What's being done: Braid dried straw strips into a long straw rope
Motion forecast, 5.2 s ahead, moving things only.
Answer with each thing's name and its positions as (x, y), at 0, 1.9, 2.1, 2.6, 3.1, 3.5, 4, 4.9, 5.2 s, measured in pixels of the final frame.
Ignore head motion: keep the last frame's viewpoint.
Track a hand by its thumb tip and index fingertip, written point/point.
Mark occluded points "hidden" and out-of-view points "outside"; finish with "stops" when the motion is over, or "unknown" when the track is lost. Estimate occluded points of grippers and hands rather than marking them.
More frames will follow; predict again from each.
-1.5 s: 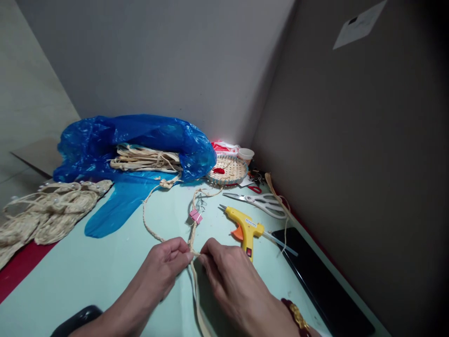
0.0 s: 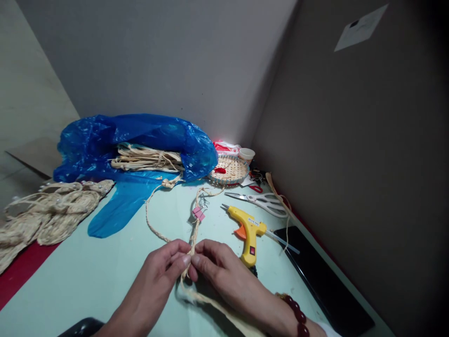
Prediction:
right hand: (192, 257)/(192, 277) (198, 257)/(198, 270) (195, 254)/(198, 269) (192, 252)/(200, 270) (194, 251)/(200, 269) (197, 258)/(203, 274) (196, 260)/(203, 275) (201, 278)/(199, 287) (195, 297)/(190, 294)

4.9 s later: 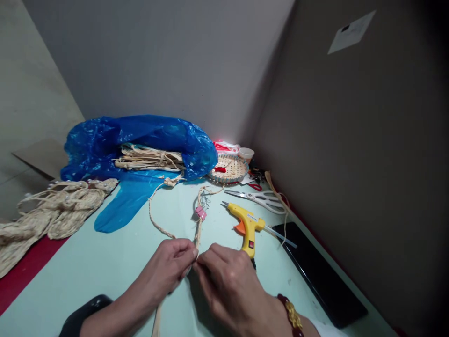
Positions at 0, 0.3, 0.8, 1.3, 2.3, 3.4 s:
left hand: (203, 249)/(193, 265) (203, 249)/(194, 261) (202, 254)/(193, 271) (195, 255)/(191, 272) (199, 282)/(206, 267) (201, 253)/(192, 263)
right hand: (203, 268)/(201, 277) (198, 285)/(193, 283) (201, 252)/(198, 259) (201, 249)/(201, 259) (198, 252)/(200, 256) (209, 259)/(209, 270)

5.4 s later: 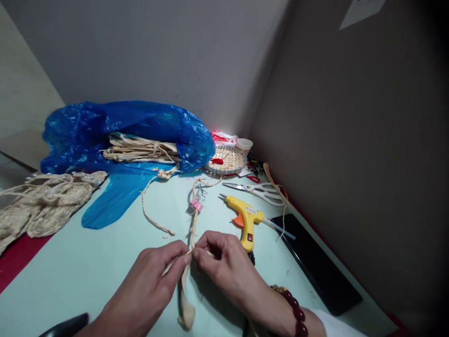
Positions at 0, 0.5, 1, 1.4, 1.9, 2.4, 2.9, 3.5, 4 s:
left hand: (191, 252)/(188, 275) (186, 294)/(201, 281) (194, 292)/(197, 297) (197, 257)/(199, 257) (196, 250)/(188, 264) (194, 248)/(184, 270) (197, 253)/(191, 274) (197, 256)/(186, 272) (198, 251)/(184, 272)
right hand: (197, 252)/(197, 264) (198, 255)/(192, 268) (192, 255)/(186, 263) (196, 253)/(188, 267) (200, 255)/(201, 273) (209, 271)/(203, 275) (195, 285)/(191, 285) (192, 266)/(198, 270) (206, 253)/(199, 265)

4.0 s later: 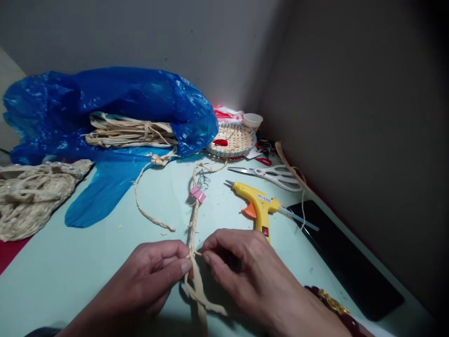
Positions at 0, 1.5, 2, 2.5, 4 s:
left hand: (203, 256)/(187, 279) (200, 262)/(195, 286) unknown
right hand: (213, 257)/(205, 270) (199, 253)/(203, 270) (202, 255)/(195, 273) (197, 259)/(187, 271) (212, 273)/(217, 290)

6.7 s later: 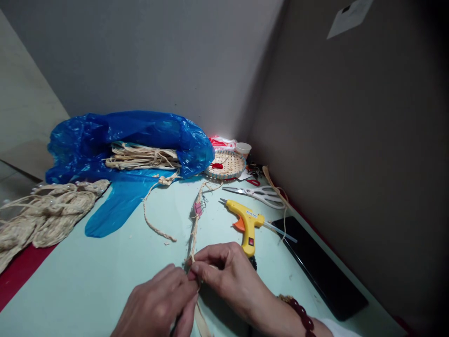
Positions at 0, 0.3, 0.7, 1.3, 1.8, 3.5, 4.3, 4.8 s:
left hand: (196, 297)/(202, 305) (200, 265)/(198, 275) (198, 260)/(189, 276) (198, 259)/(191, 279) (198, 264)/(192, 278) unknown
right hand: (194, 267)/(187, 278) (198, 265)/(190, 276) (200, 269)/(197, 286) (199, 296)/(196, 308) (197, 262)/(195, 269) unknown

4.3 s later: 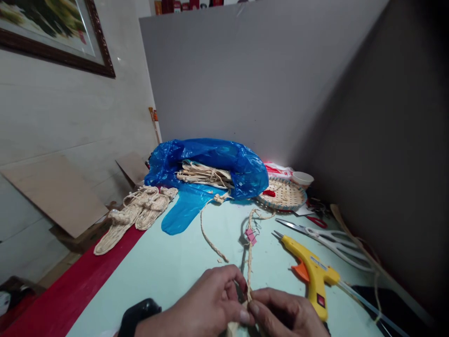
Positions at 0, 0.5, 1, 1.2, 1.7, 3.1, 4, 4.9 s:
left hand: (250, 323)/(250, 300) (248, 297)/(245, 319) (251, 302)/(234, 312) (258, 306)/(243, 319) (259, 307)/(247, 319) unknown

